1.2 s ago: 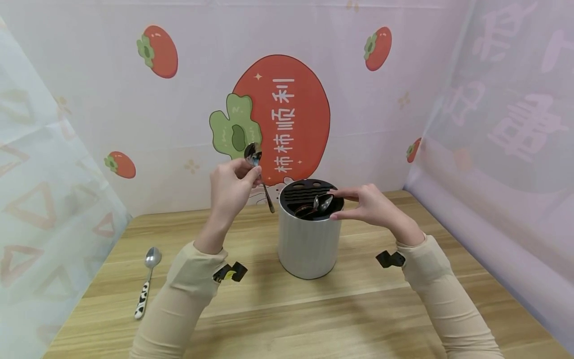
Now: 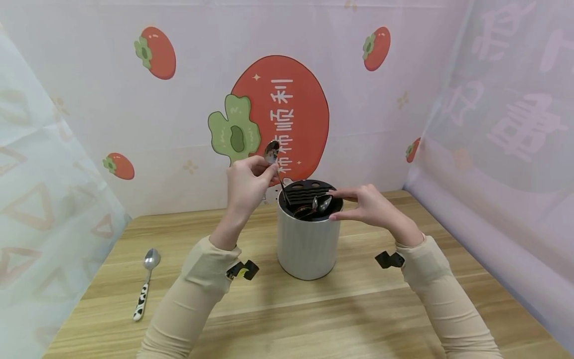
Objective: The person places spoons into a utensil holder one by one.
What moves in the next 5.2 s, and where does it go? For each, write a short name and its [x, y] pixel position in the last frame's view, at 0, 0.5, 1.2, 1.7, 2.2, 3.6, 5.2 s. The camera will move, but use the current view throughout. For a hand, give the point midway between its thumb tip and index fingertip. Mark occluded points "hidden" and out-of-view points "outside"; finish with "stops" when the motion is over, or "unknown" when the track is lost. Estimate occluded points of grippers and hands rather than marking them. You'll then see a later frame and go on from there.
plain steel spoon: [280, 177] [281, 184] [284, 193] [285, 200] hidden hidden hidden
left hand: [277, 168] [278, 172] [283, 181] [283, 189] [264, 189] [208, 210] [153, 253]

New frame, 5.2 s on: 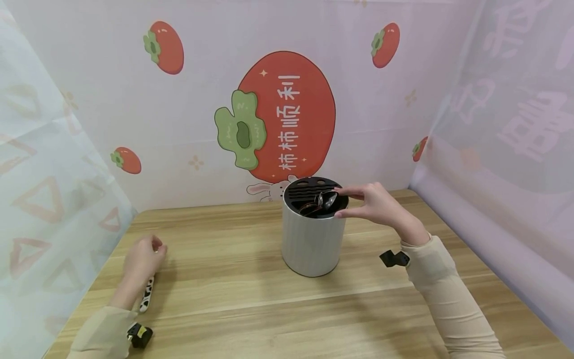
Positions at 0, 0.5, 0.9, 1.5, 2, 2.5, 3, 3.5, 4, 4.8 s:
spoon with cow-print handle: [151, 279] [151, 279] [152, 277] [152, 276] [155, 276] [156, 276] [158, 275] [160, 274] [165, 269] [175, 258]
left hand: [160, 248] [153, 260] [152, 266] [150, 270] [151, 273] [153, 274] [155, 273] [155, 272] [156, 266] [172, 250]

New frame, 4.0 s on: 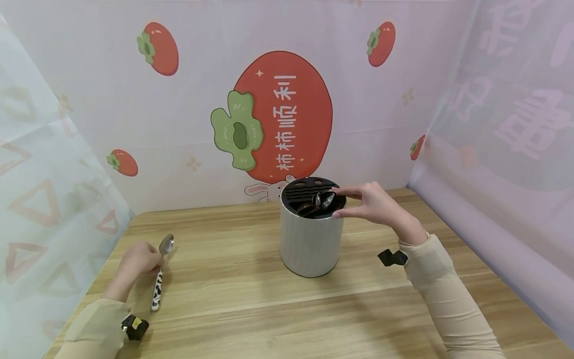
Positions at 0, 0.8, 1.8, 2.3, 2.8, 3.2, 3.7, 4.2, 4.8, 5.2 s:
spoon with cow-print handle: [161, 271] [172, 260] [197, 242] [210, 233] [220, 225] [227, 215] [236, 207] [244, 197] [253, 186] [258, 180]
left hand: [153, 268] [169, 253] [194, 233] [206, 223] [215, 216] [223, 208] [232, 198] [239, 188] [249, 176] [253, 170]

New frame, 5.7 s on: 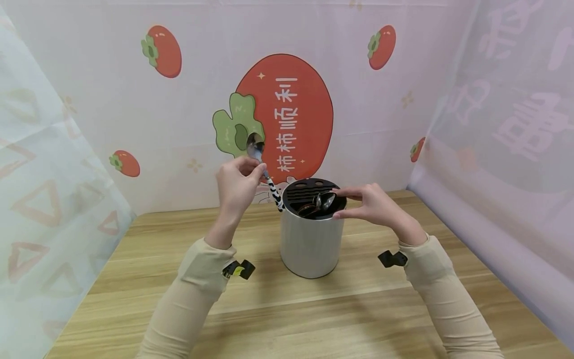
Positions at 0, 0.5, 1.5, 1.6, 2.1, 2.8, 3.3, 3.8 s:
spoon with cow-print handle: [267, 176] [275, 170] [287, 180] [287, 181] [290, 188] [291, 199] hidden hidden
left hand: [263, 166] [273, 160] [285, 169] [286, 171] [288, 178] [288, 189] [261, 179] unknown

